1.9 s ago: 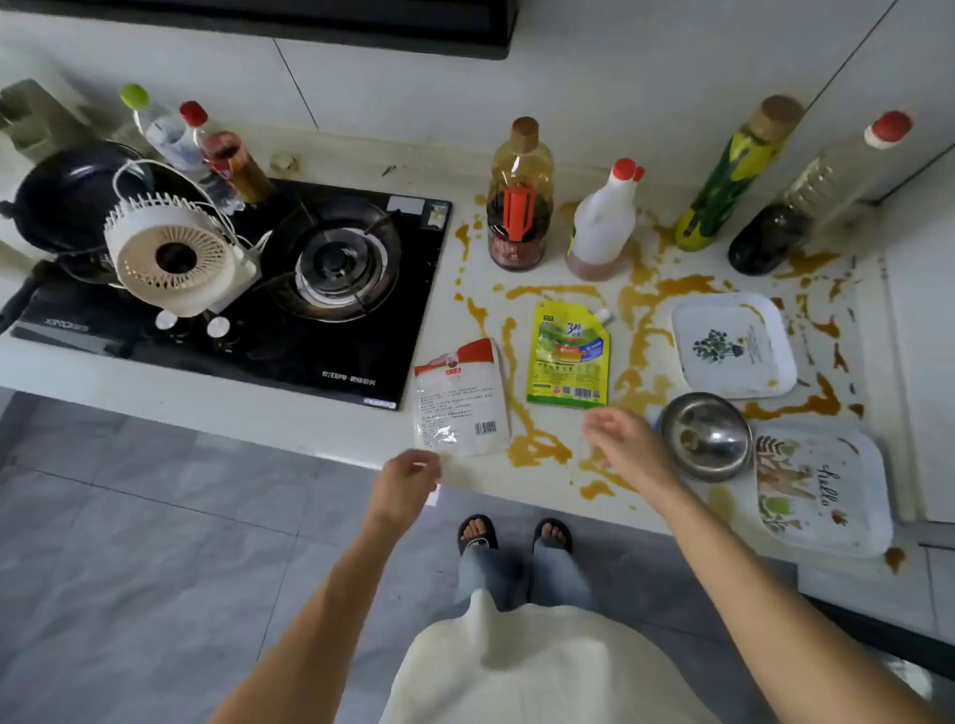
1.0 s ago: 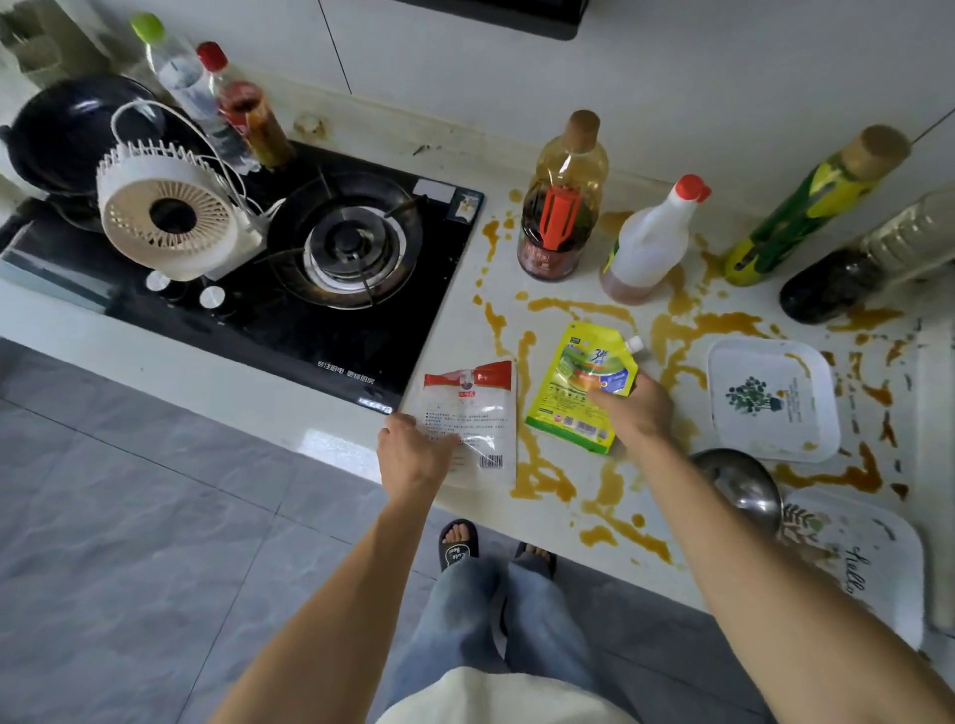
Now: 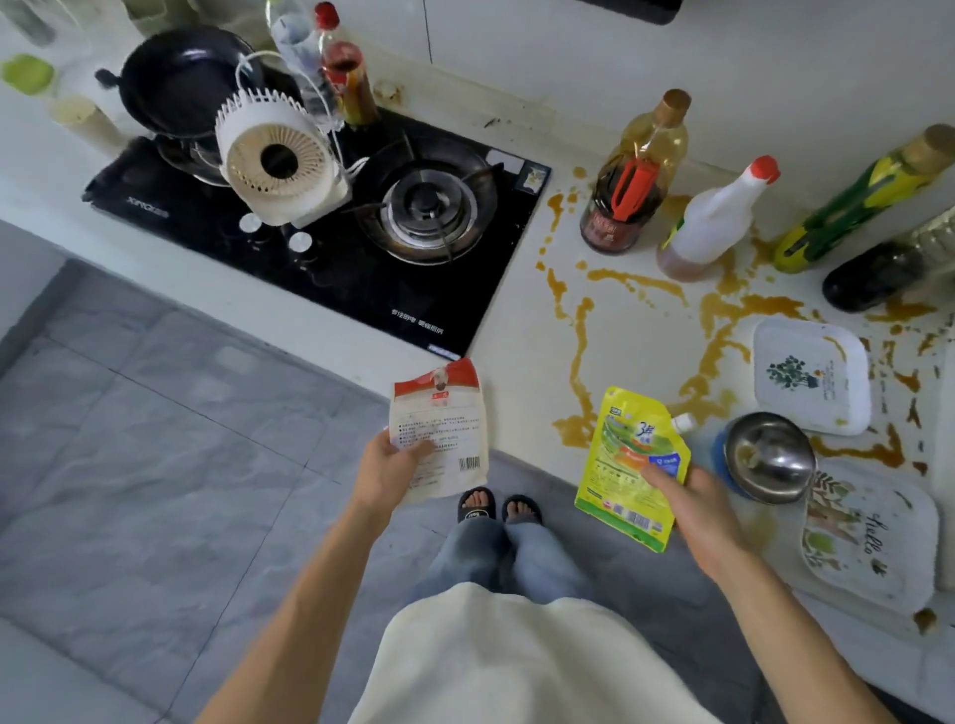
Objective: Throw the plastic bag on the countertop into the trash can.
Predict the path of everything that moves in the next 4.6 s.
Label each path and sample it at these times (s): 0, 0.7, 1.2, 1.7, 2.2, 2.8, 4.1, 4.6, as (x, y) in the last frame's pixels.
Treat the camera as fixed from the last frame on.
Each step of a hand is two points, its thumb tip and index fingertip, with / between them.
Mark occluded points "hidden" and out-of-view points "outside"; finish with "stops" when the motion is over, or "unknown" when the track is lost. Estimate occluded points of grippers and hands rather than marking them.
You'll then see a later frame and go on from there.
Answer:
white and red plastic pouch: (440, 428) (316, 676) (239, 713) (86, 659) (36, 716) outside outside outside
yellow-green spouted pouch: (634, 467) (421, 469) (299, 487) (230, 434) outside outside outside outside
left hand: (429, 441)/(428, 434) (310, 711)/(306, 694) outside (39, 695)/(46, 681) outside outside outside outside
right hand: (640, 466)/(634, 464) (430, 462)/(437, 468) (310, 479)/(304, 484) (241, 424)/(245, 435) outside outside outside outside

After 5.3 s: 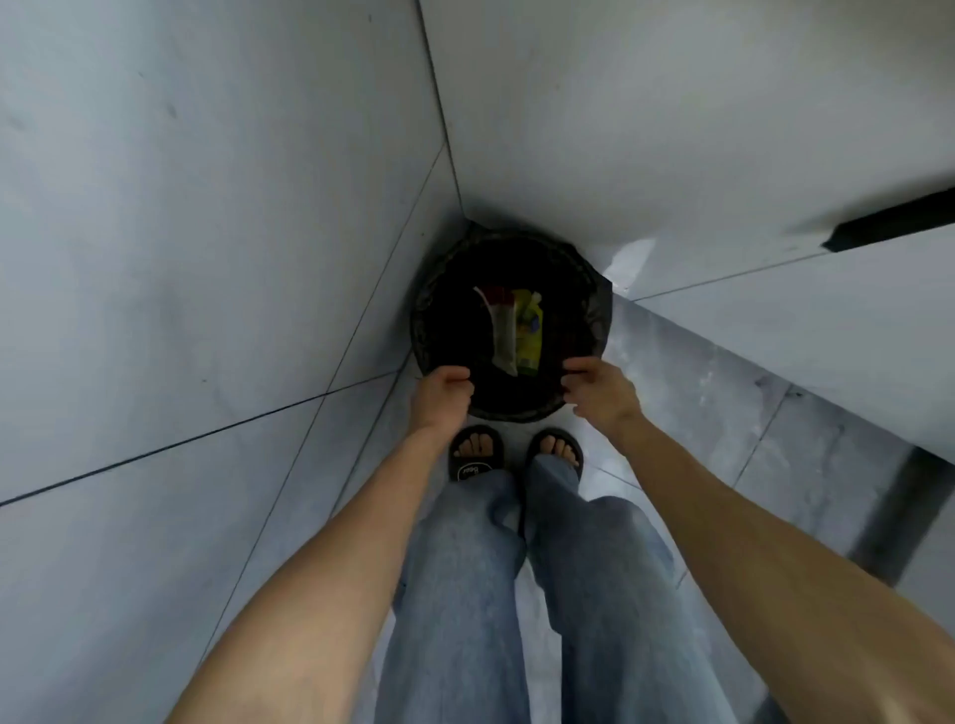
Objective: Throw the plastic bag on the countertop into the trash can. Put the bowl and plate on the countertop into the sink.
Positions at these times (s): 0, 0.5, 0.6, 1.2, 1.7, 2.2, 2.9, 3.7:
left hand: (464, 391)/(469, 378) (391, 635)/(416, 609) (373, 714)/(404, 678) outside outside outside outside outside
right hand: (569, 388)/(559, 376) (810, 669)/(757, 630) outside/(829, 714) outside outside outside outside outside

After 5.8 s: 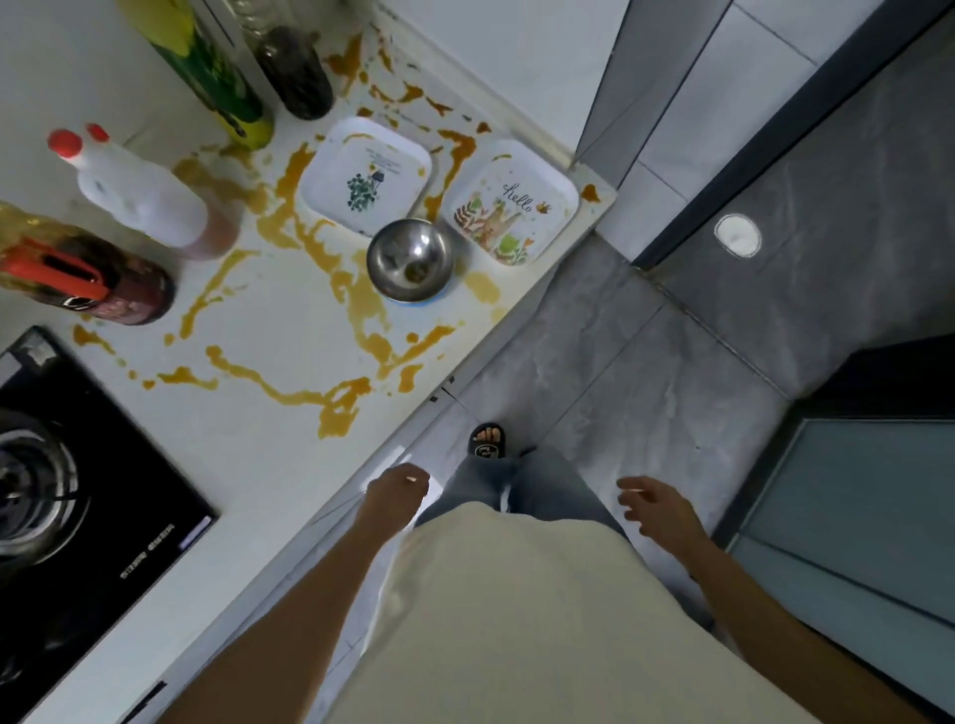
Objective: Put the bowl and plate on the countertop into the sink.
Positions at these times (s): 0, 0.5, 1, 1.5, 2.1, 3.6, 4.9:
white square plate with potted plant print: (366, 178) (366, 178) (366, 178) (366, 176) (362, 165) (570, 233) (532, 303)
small steel bowl: (410, 260) (410, 260) (410, 260) (410, 260) (410, 260) (410, 260) (427, 461)
left hand: (419, 479)/(423, 482) (455, 412)/(462, 413) (370, 307)/(378, 296) (340, 211)/(341, 223) (313, 192)/(307, 196) (368, 263)/(356, 273) (433, 484)/(429, 483)
right hand: (631, 500)/(618, 490) (657, 372)/(646, 370) (571, 226)/(570, 227) (546, 231)/(556, 233) (581, 196)/(569, 205) (608, 212)/(597, 206) (539, 254)/(533, 263)

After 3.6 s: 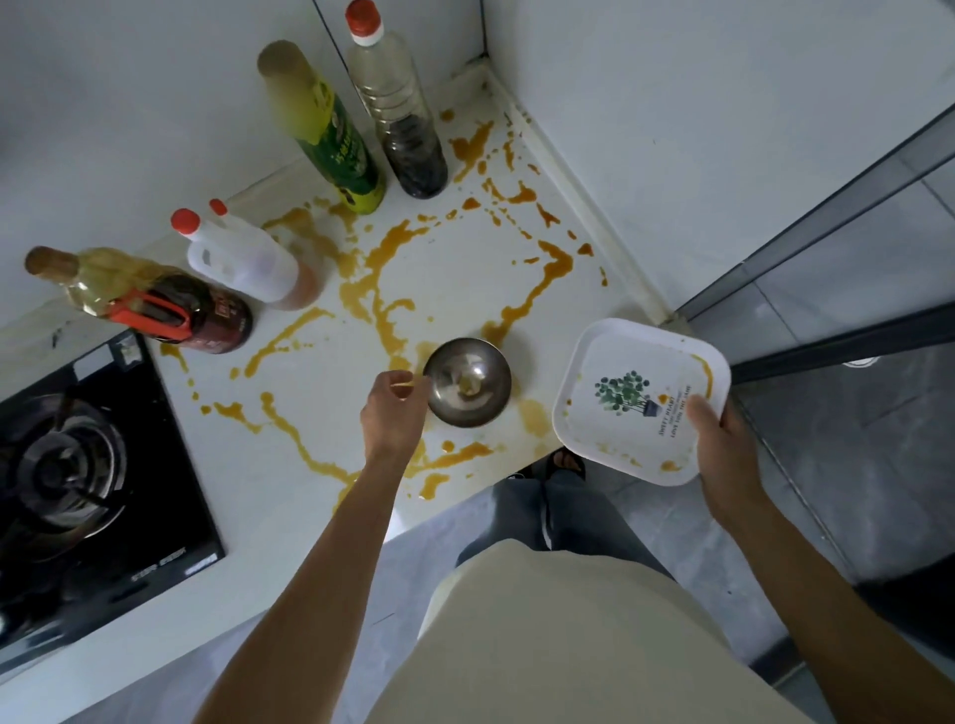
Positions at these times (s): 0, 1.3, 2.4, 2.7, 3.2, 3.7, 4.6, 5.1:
white square plate with potted plant print: (642, 400) (578, 457) (336, 710) outside outside outside outside outside
small steel bowl: (466, 382) (419, 593) outside outside outside outside outside outside
left hand: (423, 376)/(411, 376) (419, 614)/(416, 609) outside outside outside outside outside outside
right hand: (690, 400)/(679, 392) (600, 417)/(591, 423) (306, 689)/(304, 689) outside outside outside outside outside

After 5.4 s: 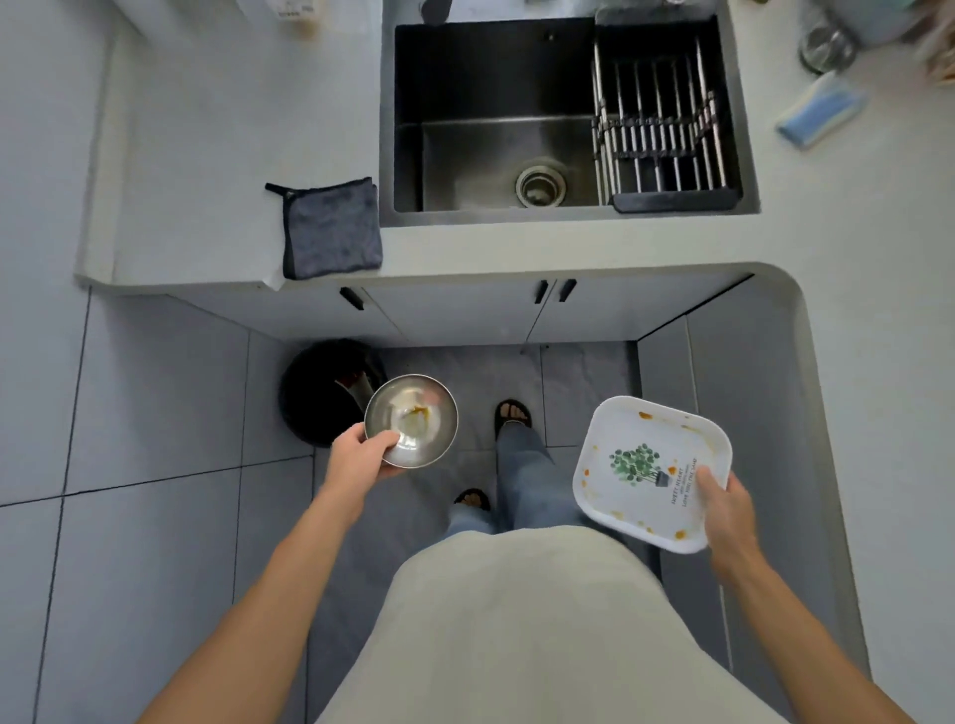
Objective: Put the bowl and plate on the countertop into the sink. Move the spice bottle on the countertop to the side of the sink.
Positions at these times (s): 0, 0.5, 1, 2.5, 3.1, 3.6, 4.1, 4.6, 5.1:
white square plate with potted plant print: (652, 473) (591, 296) (564, 144) (531, 189) (533, 186) (533, 186) (533, 186) hidden hidden
small steel bowl: (410, 421) (382, 347) (421, 138) (465, 159) (465, 159) (465, 159) (465, 159) hidden hidden
left hand: (395, 439)/(394, 434) (369, 373)/(369, 369) (409, 168)/(406, 170) (445, 193)/(441, 207) (423, 196)/(432, 201) (446, 248)/(448, 258) (544, 332)/(524, 339) (603, 470)/(587, 463) (681, 593)/(674, 597)
right hand: (702, 473)/(689, 464) (637, 281)/(624, 275) (610, 131)/(601, 126) (555, 188)/(566, 187) (597, 214)/(583, 211) (629, 306)/(615, 298) (484, 553)/(476, 544) (437, 682)/(434, 668) outside

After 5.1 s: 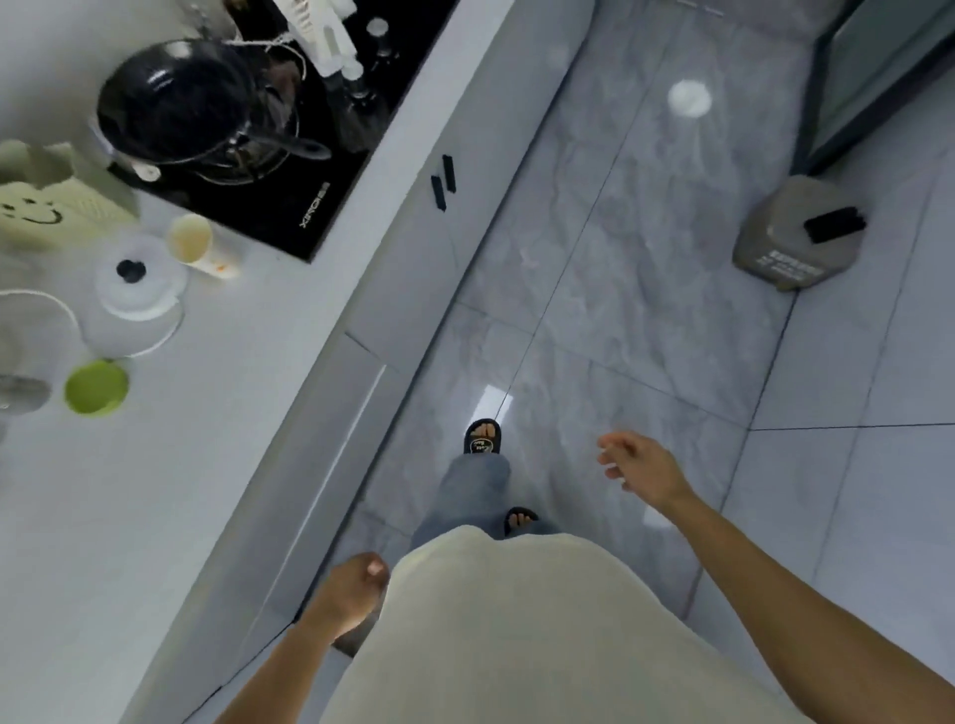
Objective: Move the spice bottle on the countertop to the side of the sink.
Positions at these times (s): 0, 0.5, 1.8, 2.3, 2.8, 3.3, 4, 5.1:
left hand: (374, 578)/(380, 591) (498, 306)/(498, 321) (610, 29)/(600, 50) outside/(609, 15) (585, 23)/(586, 38) outside outside outside
right hand: (613, 451)/(600, 451) (684, 472)/(673, 475) (785, 109)/(775, 117) outside outside outside outside outside

